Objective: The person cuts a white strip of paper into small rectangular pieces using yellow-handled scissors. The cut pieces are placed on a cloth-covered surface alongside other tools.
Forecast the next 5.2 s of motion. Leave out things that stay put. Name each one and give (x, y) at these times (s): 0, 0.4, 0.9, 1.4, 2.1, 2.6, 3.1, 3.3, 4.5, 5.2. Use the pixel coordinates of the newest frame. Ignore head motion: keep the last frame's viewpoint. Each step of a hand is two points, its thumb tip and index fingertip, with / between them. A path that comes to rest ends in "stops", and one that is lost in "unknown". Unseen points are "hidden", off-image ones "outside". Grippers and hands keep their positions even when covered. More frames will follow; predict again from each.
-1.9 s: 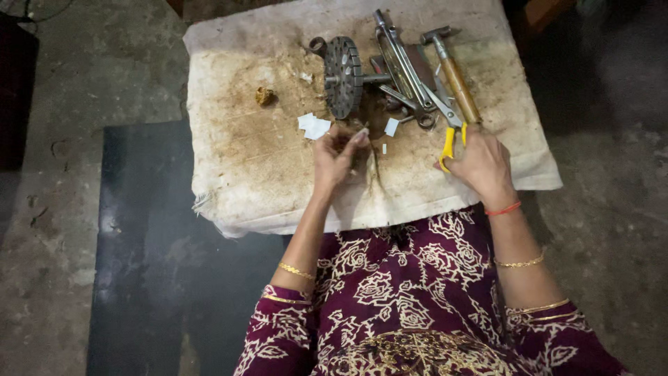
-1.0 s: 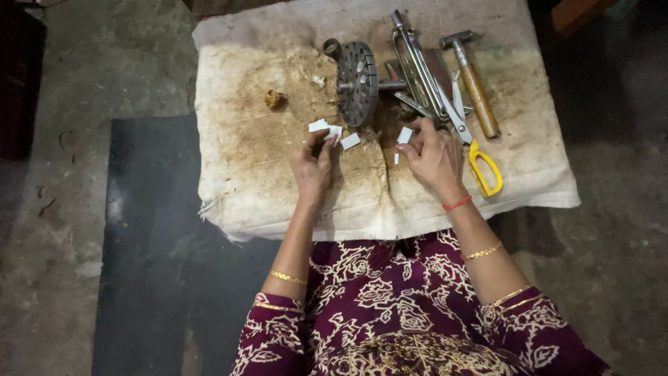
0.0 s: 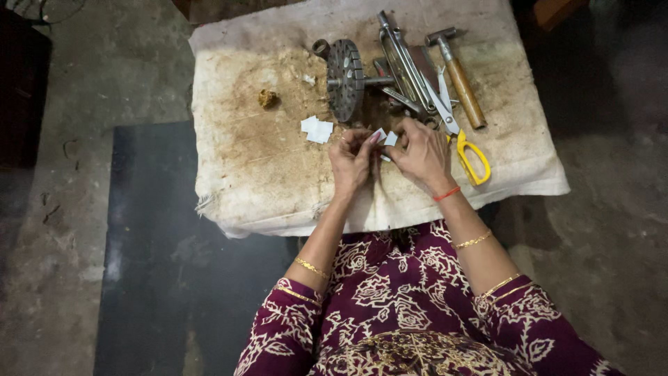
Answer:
right hand: (386, 148)/(399, 133) (382, 154)/(399, 136) (381, 158)/(397, 138) (403, 132)/(403, 132) (392, 138)/(385, 134) (390, 144)/(389, 137) (392, 141)/(391, 135) stops

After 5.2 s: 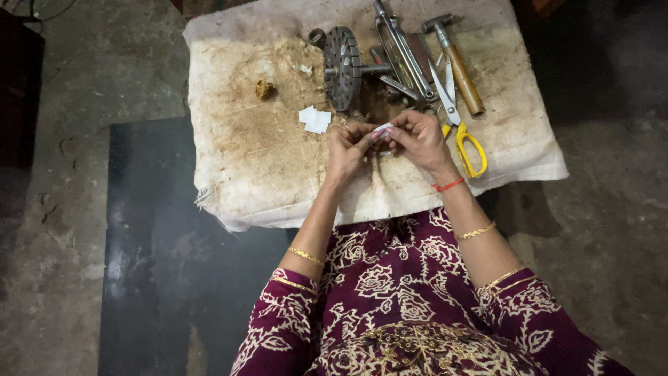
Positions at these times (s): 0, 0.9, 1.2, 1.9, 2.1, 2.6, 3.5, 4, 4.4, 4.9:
small white paper piece: (384, 128) (391, 128) (393, 121) (390, 118) (417, 91) (440, 75) stops
left hand: (375, 132)/(379, 130) (379, 130)/(377, 138) (377, 127)/(373, 139) (377, 128)/(376, 126) (371, 129)/(373, 126) (372, 130)/(370, 120) (373, 131)/(367, 119) (372, 133)/(369, 125) (371, 134)/(372, 130) (374, 130)/(374, 130)
right hand: (391, 129)/(390, 129) (397, 126)/(400, 130) (403, 118)/(403, 123) (400, 120)/(401, 123) (427, 95)/(429, 99) (378, 126)/(378, 117) (376, 143)/(377, 120) (374, 147)/(373, 121) (378, 140)/(378, 132) (378, 138)/(375, 134)

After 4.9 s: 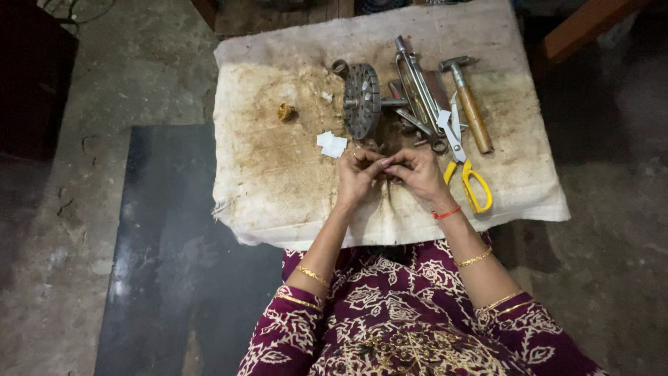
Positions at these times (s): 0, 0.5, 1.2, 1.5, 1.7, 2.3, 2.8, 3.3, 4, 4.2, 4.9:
slotted metal stator with shaft: (362, 101) (362, 101) (367, 95) (375, 124) (381, 125) (382, 128) (382, 128) (382, 130) (356, 121) stops
small white paper piece: (386, 164) (392, 157) (392, 159) (399, 149) (399, 137) (400, 137) (401, 134) (404, 125) (373, 118) (365, 113) (362, 117)
left hand: (385, 161)/(385, 161) (387, 132)/(358, 117) (384, 119)/(361, 62) (387, 156)/(378, 89) (385, 161)/(379, 98) (387, 162)/(377, 109) (386, 162)/(376, 111) (386, 163)/(376, 110) (350, 150)/(354, 139) (351, 145)/(356, 134) (351, 142)/(355, 132)
right hand: (389, 168)/(386, 165) (395, 161)/(395, 157) (394, 162)/(394, 160) (401, 152)/(402, 149) (402, 141)/(405, 138) (403, 139)/(407, 133) (401, 138)/(405, 134) (406, 130)/(408, 128) (377, 119)/(378, 119) (370, 113)/(371, 115) (363, 115)/(369, 117)

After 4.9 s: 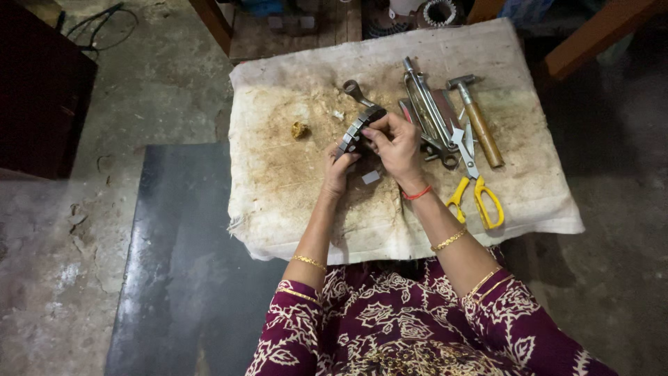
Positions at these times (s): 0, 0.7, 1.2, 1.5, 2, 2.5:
slotted metal stator with shaft: (358, 132) (360, 132) (362, 133) (362, 134) (363, 135) (383, 145)
left hand: (355, 156)/(359, 146) (354, 158)/(358, 149) (357, 158)/(362, 138) (357, 158)/(362, 138) (359, 160)/(363, 136) (376, 172)/(382, 134)
right hand: (365, 129)/(370, 131) (374, 130)/(376, 129) (376, 134)/(380, 129) (374, 132)/(379, 129) (374, 137)/(381, 131) (396, 148)/(397, 133)

